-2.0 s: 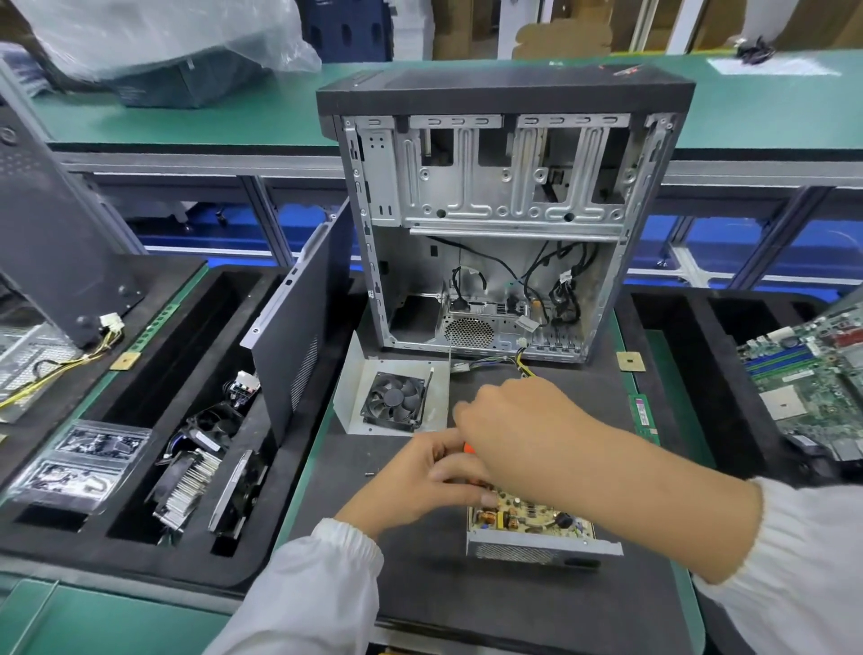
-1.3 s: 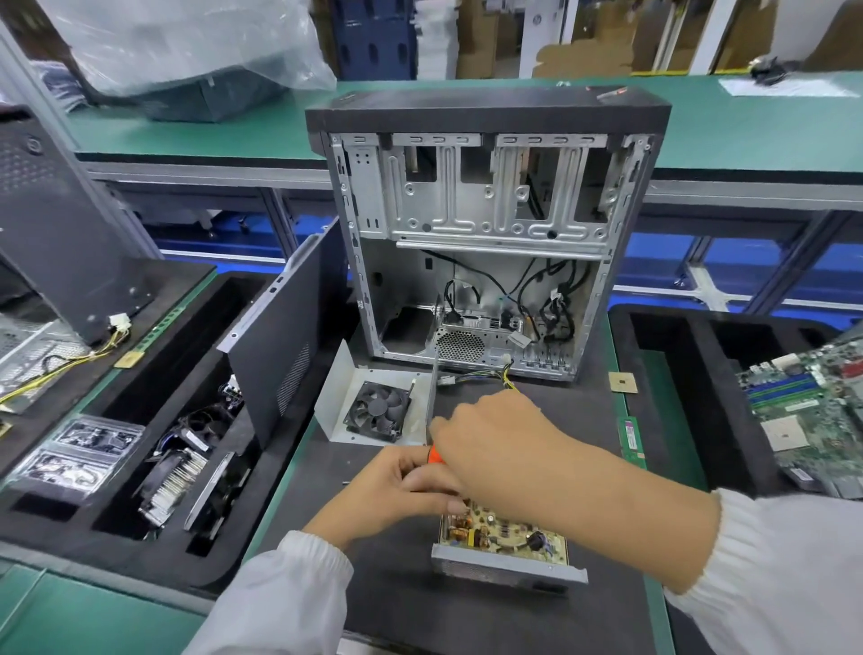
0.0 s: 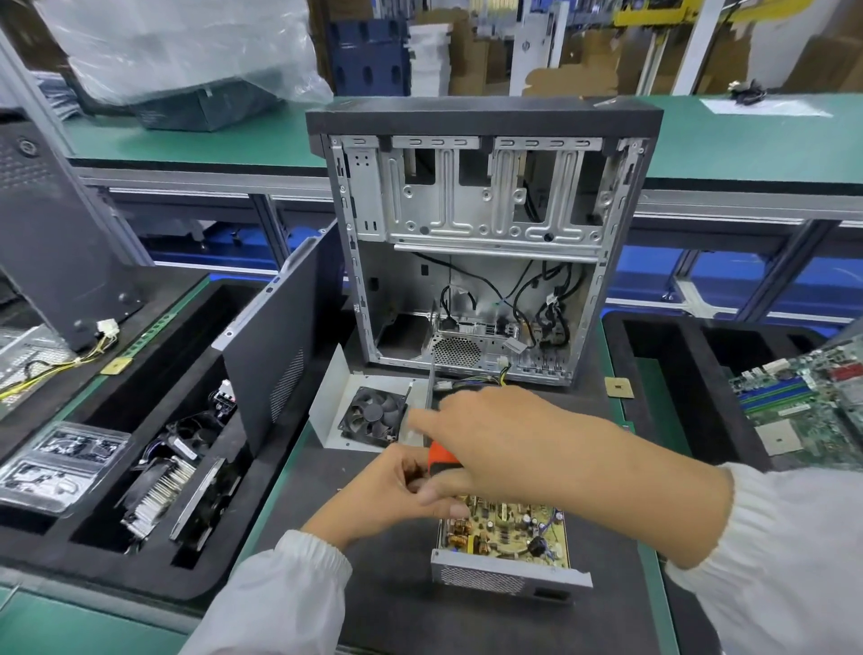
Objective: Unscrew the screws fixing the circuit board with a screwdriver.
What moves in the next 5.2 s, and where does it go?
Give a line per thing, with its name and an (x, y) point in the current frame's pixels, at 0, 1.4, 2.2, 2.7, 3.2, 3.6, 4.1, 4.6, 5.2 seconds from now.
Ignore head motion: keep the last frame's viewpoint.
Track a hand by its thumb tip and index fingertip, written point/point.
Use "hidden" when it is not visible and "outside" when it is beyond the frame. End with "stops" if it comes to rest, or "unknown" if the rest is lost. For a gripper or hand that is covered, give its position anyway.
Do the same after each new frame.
orange and black screwdriver: (442, 462) (438, 489) (435, 482) (437, 484) (440, 488) (443, 493) (447, 493) (446, 496) (443, 473)
left hand: (478, 504)/(471, 490) (464, 508)/(454, 498) (457, 518)/(459, 492) (457, 516)/(452, 493) (456, 514)/(456, 490) (462, 512)/(452, 500) (468, 506)/(469, 497) (466, 516)/(463, 499) (406, 488)/(410, 494)
right hand: (419, 483)/(429, 432) (429, 442)/(431, 432) (441, 490)/(409, 467) (446, 476)/(405, 463) (442, 470)/(408, 453) (422, 445)/(431, 437) (428, 448)/(439, 440) (423, 456)/(436, 449) (455, 459)/(425, 465)

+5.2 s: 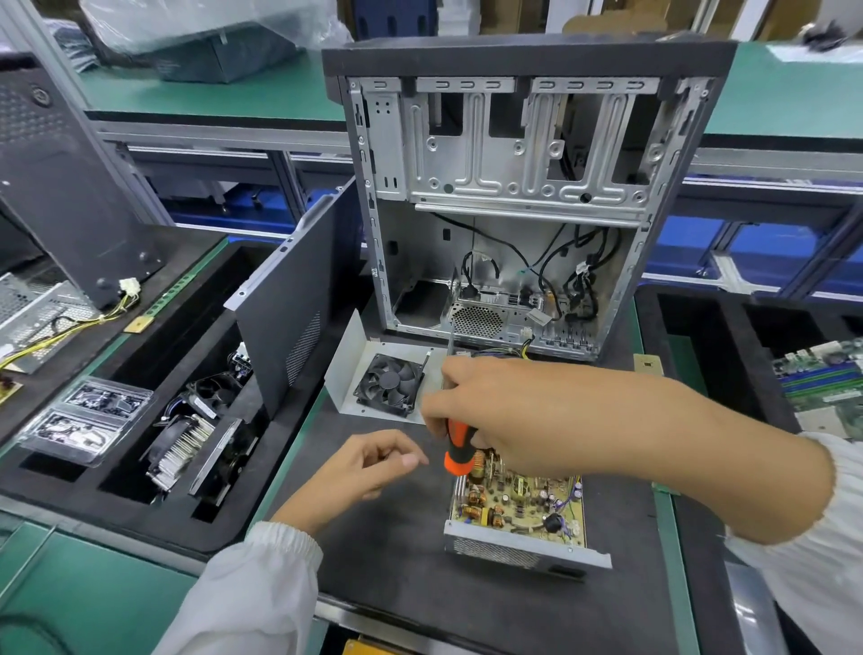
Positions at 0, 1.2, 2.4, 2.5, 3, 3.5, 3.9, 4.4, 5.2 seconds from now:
orange and black screwdriver: (460, 447) (479, 453) (467, 467) (467, 464) (466, 466) (462, 478) (455, 473) (452, 466) (452, 436)
left hand: (420, 459)/(424, 465) (455, 521)/(457, 520) (456, 523)/(455, 519) (457, 523)/(454, 519) (457, 524)/(455, 521) (457, 523)/(458, 520) (453, 494)/(423, 476) (478, 476)/(471, 458) (480, 481)/(477, 471)
right hand: (473, 434)/(442, 438) (486, 444)/(466, 435) (476, 460)/(462, 443) (472, 459)/(463, 442) (466, 461)/(460, 444) (443, 467)/(453, 448) (468, 454)/(403, 456) (436, 439)/(424, 422) (429, 439)/(444, 407)

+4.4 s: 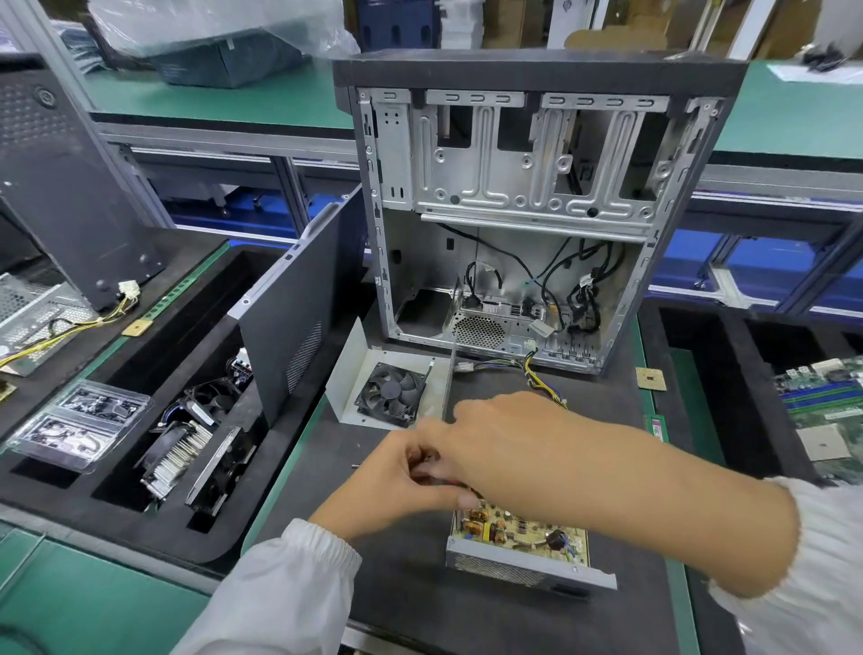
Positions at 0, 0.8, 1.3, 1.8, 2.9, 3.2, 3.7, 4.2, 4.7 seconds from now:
orange and black screwdriver: (457, 482) (458, 451) (449, 449) (461, 467) (454, 452) (455, 450) (508, 399) (538, 362) (481, 389)
metal power supply tray: (527, 565) (527, 565) (527, 565) (527, 565) (527, 565) (527, 565) (527, 565) (537, 569) (551, 585)
left hand: (483, 492)/(476, 474) (486, 498)/(483, 488) (476, 497)/(470, 497) (418, 461)/(433, 466) (356, 457)/(376, 438) (369, 466)/(388, 431) (405, 461)/(421, 432) (470, 459)/(480, 446) (450, 483)/(463, 447)
right hand: (442, 455)/(430, 437) (434, 455)/(449, 421) (430, 455)/(451, 419) (445, 450)/(459, 428) (474, 426)/(482, 441) (475, 426)/(482, 438) (545, 384)/(549, 381) (574, 347)/(573, 320) (479, 385)/(472, 338)

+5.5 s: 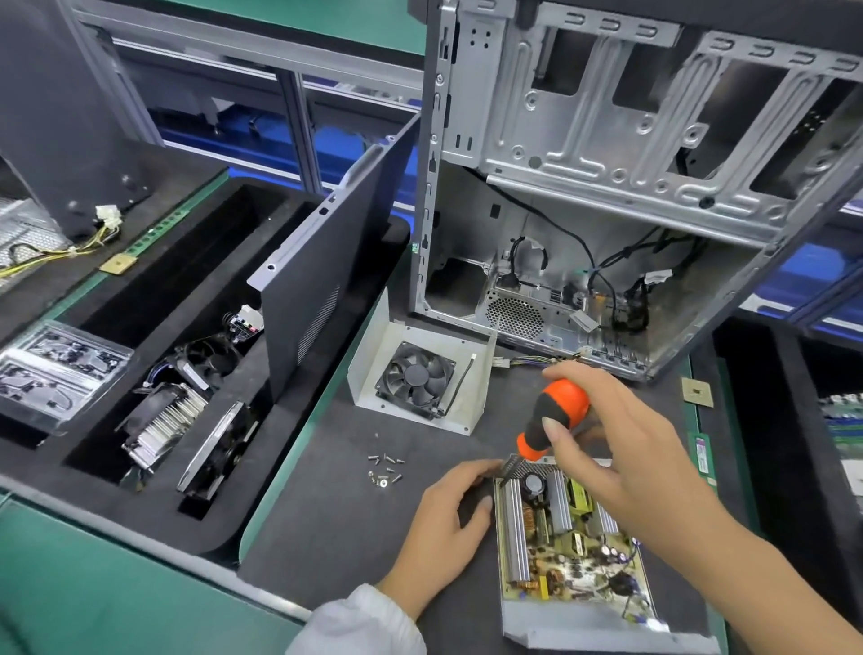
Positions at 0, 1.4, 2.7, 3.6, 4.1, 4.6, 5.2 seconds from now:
left hand: (485, 495)/(503, 459) (489, 498)/(503, 459) (553, 453)/(564, 431) (556, 458)/(544, 445) (563, 457)/(559, 441) (566, 465)/(556, 448) (568, 465)/(566, 445)
right hand: (539, 428)/(535, 379) (520, 429)/(526, 395) (561, 427)/(526, 399) (542, 419)/(543, 396) (562, 414)/(549, 395) (558, 417)/(551, 398) (573, 450)/(535, 409)

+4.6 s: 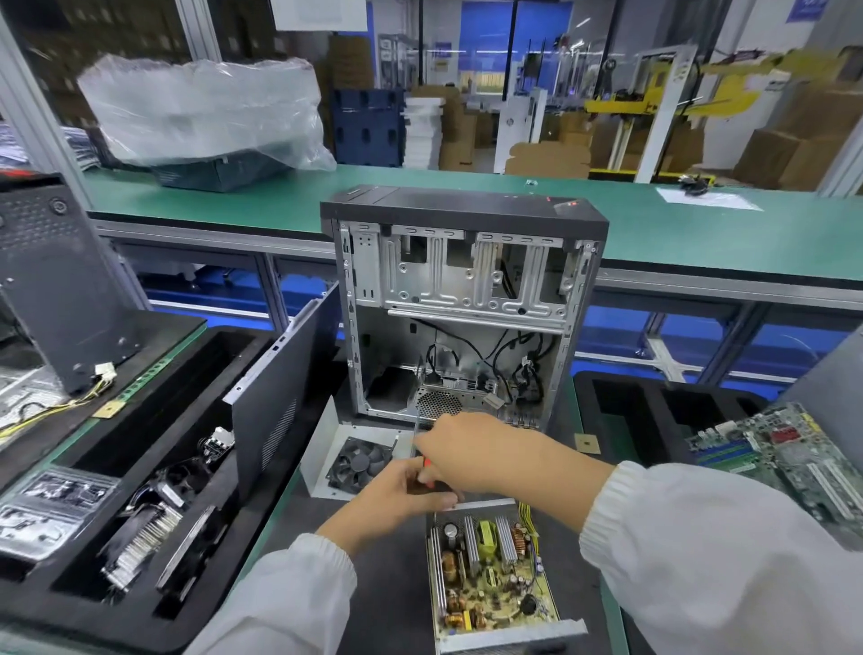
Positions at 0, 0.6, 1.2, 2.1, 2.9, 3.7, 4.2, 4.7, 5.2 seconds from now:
orange and black screwdriver: (429, 474) (432, 476) (432, 472) (430, 481) (423, 466) (423, 490) (433, 480) (426, 479) (412, 462)
left hand: (453, 500)/(451, 492) (454, 500)/(451, 485) (458, 495)/(457, 488) (465, 503)/(461, 476) (451, 493)/(455, 488) (453, 501)/(450, 483) (444, 500)/(448, 478) (380, 491)/(404, 486) (381, 511)/(401, 518)
right hand: (432, 460)/(432, 451) (442, 480)/(418, 458) (434, 486)/(427, 444) (454, 477)/(424, 461) (413, 459)/(433, 438) (428, 468)/(421, 451) (425, 475)/(426, 458) (433, 471)/(417, 464) (416, 450)/(400, 448)

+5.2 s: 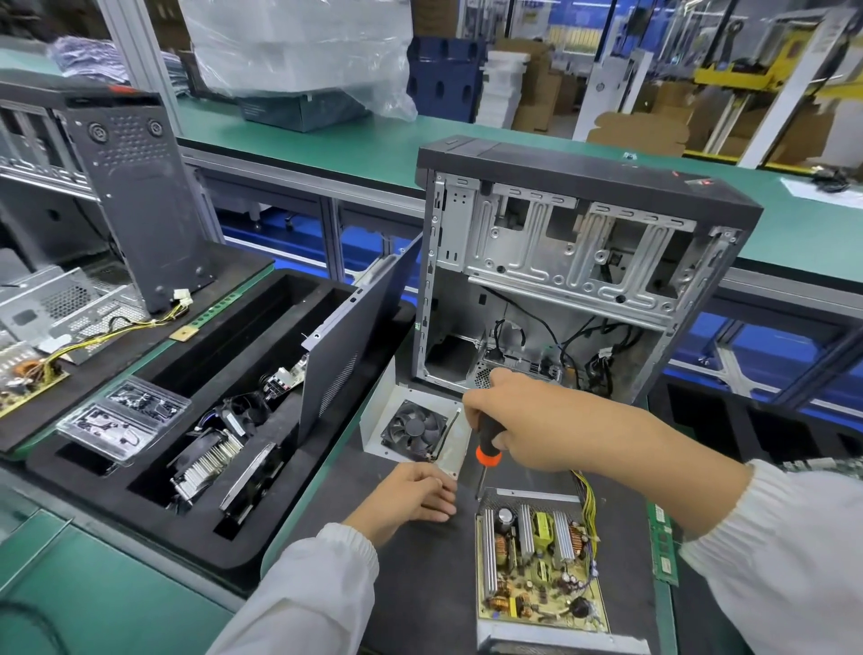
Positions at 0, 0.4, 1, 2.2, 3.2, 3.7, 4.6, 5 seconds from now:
orange and black screwdriver: (489, 443) (466, 434) (461, 417) (585, 509) (529, 520) (541, 523) (511, 521) (517, 519)
yellow power supply circuit board: (541, 567) (541, 567) (541, 567) (541, 572) (527, 584) (523, 582) (506, 584) (509, 583)
metal power supply tray: (557, 639) (557, 639) (557, 639) (549, 643) (533, 642) (531, 641) (505, 639) (515, 640)
small silver screw: (477, 505) (441, 495) (392, 463) hidden hidden hidden hidden hidden
left hand: (436, 481)/(454, 491) (442, 484)/(456, 494) (388, 471)/(380, 482) (499, 492)/(501, 500) stops
right hand: (496, 432)/(478, 426) (473, 423)/(452, 417) (461, 409)/(473, 397) (564, 521)/(592, 523) (519, 517)/(533, 528) (524, 521)/(548, 547) (512, 517)/(522, 521) (515, 515)/(526, 521)

